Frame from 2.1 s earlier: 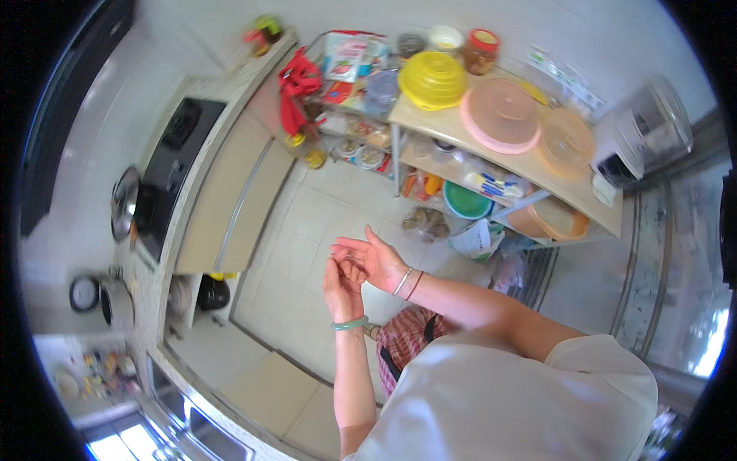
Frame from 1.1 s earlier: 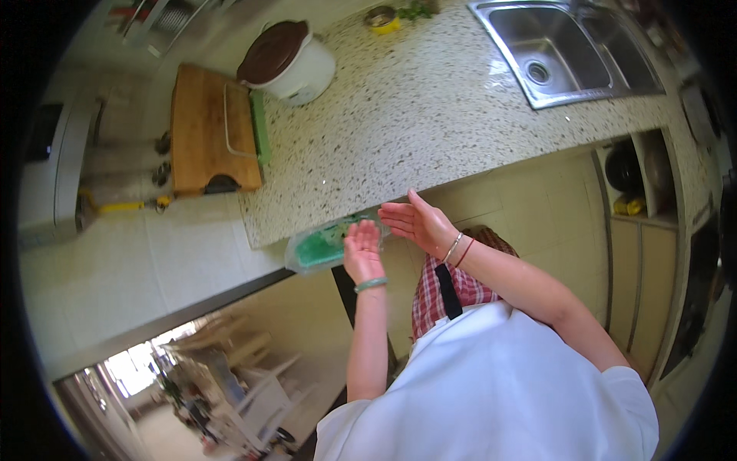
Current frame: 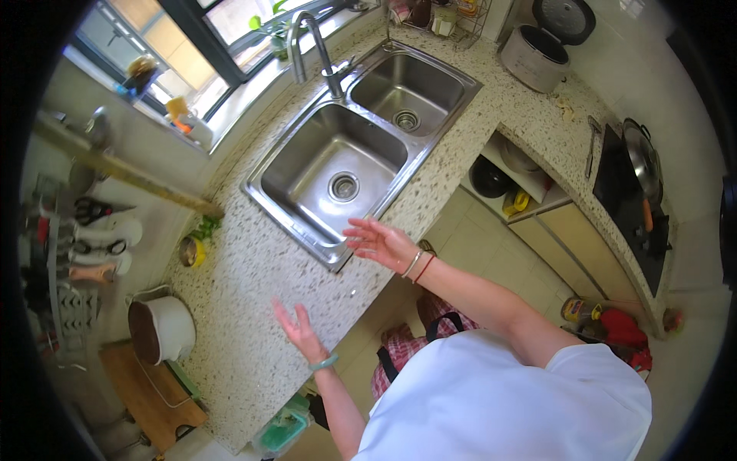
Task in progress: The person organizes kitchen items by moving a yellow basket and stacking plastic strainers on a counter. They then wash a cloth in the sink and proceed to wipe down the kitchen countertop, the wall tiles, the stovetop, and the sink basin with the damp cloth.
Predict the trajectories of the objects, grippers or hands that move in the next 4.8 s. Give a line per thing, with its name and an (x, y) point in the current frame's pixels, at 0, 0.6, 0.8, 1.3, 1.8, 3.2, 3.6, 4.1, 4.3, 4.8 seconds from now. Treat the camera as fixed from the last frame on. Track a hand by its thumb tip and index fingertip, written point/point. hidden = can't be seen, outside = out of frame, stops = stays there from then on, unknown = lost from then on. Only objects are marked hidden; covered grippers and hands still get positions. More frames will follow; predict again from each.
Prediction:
pale yellow cleaning cloth: (563, 107) (563, 107) (563, 107) (563, 107) (563, 107) (565, 120) (484, 112) (374, 172) stops
left hand: (301, 304)/(276, 296) (375, 195)/(365, 184) (362, 199)/(356, 185) (363, 212)/(354, 193) (352, 209)/(350, 187) (347, 201)/(344, 202) (362, 212)/(353, 201) (364, 203)/(358, 202) stops
right hand: (372, 217)/(351, 223) (441, 134)/(428, 136) (463, 128)/(450, 131) (481, 145)/(469, 148) (498, 131)/(487, 135) (574, 128)/(574, 122) (508, 109)/(505, 110) (401, 174)/(396, 176) stops

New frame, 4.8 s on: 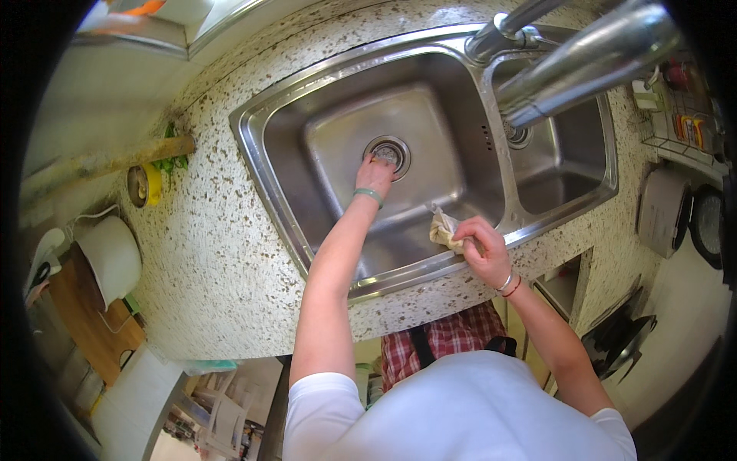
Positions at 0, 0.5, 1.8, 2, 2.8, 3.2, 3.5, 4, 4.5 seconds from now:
pale yellow cleaning cloth: (444, 230) (453, 228) (405, 209) stops
left hand: (396, 175)/(390, 170) (393, 171)/(402, 147) (386, 207)/(388, 180) (389, 207)/(383, 169) (379, 220)/(380, 187) (401, 194)/(373, 165) (405, 197)/(381, 165) (399, 184)/(382, 161) (377, 162)/(370, 145)
right hand: (468, 241)/(461, 238) (461, 244)/(456, 238) (516, 157)/(503, 139) (509, 161)/(494, 143) (529, 135)/(521, 124) (418, 174)/(401, 157) (409, 187)/(397, 162) (402, 166)/(394, 153) (399, 138)/(397, 131)

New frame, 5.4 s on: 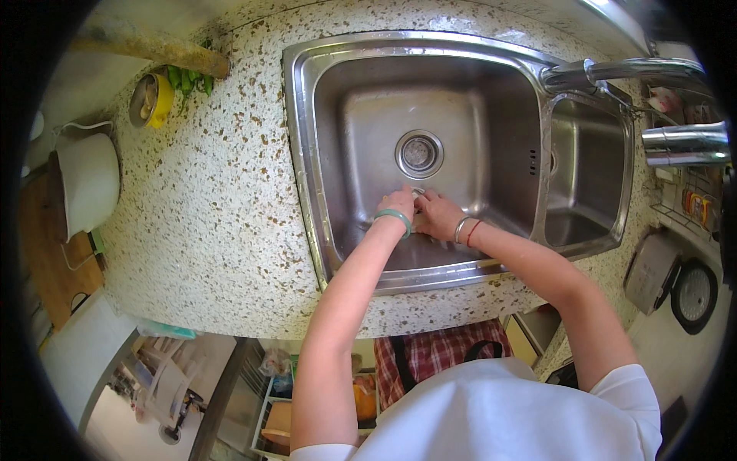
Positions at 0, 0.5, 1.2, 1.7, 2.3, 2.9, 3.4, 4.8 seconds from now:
pale yellow cleaning cloth: (417, 205) (425, 124) (441, 195) (483, 151) (493, 126) (474, 138) (443, 147) (469, 160)
chrome faucet handle: (599, 86) (599, 86) (599, 86) (604, 90) (614, 92) stops
left hand: (409, 207)/(406, 196) (425, 165)/(415, 137) (447, 179)/(423, 164) (475, 116)/(469, 133) (489, 139)/(479, 128) (440, 110)/(472, 119) (426, 129)/(440, 136) (446, 124)/(463, 122)
right hand: (421, 217)/(417, 207) (417, 140)/(424, 117) (435, 185)/(430, 181) (607, 80)/(573, 96) (516, 110)/(502, 101) (470, 158)/(469, 143) (430, 154)/(435, 164) (441, 128)/(445, 134)

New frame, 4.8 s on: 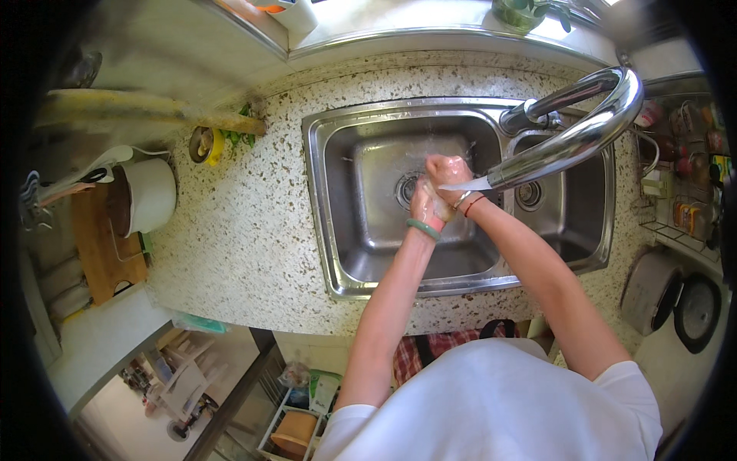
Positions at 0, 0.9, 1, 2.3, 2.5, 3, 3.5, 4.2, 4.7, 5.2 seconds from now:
pale yellow cleaning cloth: (439, 198) (417, 188) (421, 193) (440, 189) (458, 182) (461, 197) (423, 214) (573, 350) (580, 355) (605, 365)
left hand: (422, 170)/(436, 167) (416, 181)/(432, 187) (417, 181)/(431, 187) (450, 204)/(445, 198) (473, 201)/(468, 205) (472, 209)/(468, 205) (392, 197)/(402, 194) (582, 328)/(570, 323) (575, 351)/(585, 348) (613, 358)/(614, 358)
right hand: (418, 174)/(423, 178) (426, 238)/(423, 235) (429, 231)/(423, 225) (433, 158)/(427, 170) (503, 142)/(502, 138) (523, 142)/(527, 134) (479, 220)/(479, 217) (598, 352)/(589, 337) (570, 359)/(574, 356) (597, 374)/(601, 374)

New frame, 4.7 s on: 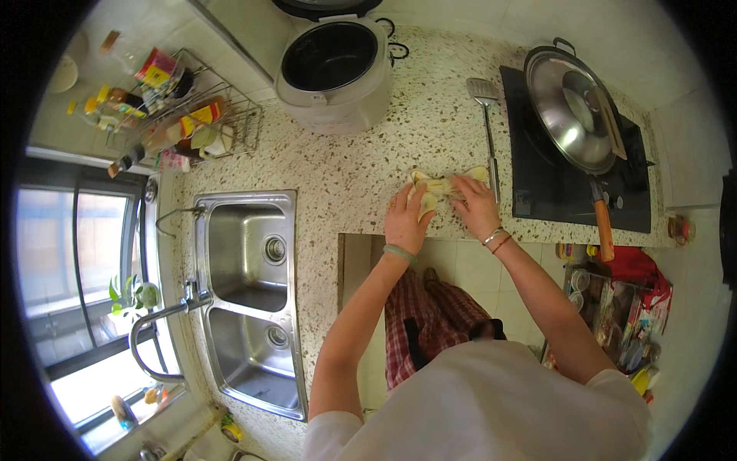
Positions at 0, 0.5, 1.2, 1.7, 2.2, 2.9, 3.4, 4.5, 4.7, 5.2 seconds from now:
pale yellow cleaning cloth: (443, 187) (447, 151) (436, 166) (431, 135) (429, 73) (427, 118) (430, 168) (460, 87) outside hidden
left hand: (425, 205)/(422, 189) (430, 141)/(435, 135) (420, 204)/(431, 183) (438, 160)/(434, 129) (449, 80)/(425, 54) (426, 149)/(417, 116) (437, 204)/(425, 167) (449, 78)/(452, 72) outside unknown
right hand: (455, 198)/(453, 189) (465, 162)/(470, 149) (460, 202)/(459, 182) (439, 148)/(440, 127) (436, 73)/(432, 58) (424, 130)/(423, 110) (432, 180)/(429, 158) (462, 84)/(463, 73) outside unknown

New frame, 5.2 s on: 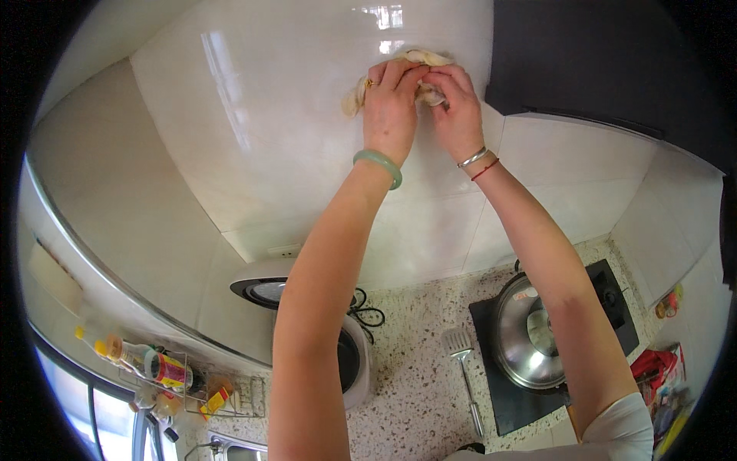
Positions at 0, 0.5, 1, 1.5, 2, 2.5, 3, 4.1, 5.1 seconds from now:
pale yellow cleaning cloth: (405, 76) (418, 218) (425, 234) (370, 18) (419, 103) (429, 213) (450, 149) (442, 271) (432, 294)
left hand: (413, 90)/(427, 72) (420, 223)/(424, 216) (419, 235)/(423, 228) (362, 20)/outside (426, 126)/(429, 101) (426, 233)/(438, 212) (458, 178)/(466, 150) (434, 280)/(454, 275) (440, 308)/(444, 294)
right hand: (434, 102)/(426, 83) (438, 225)/(432, 217) (437, 237)/(430, 227) (389, 22)/outside (418, 139)/(434, 109) (422, 243)/(442, 217) (452, 185)/(469, 156) (437, 324)/(445, 312) (452, 388)/(463, 369)

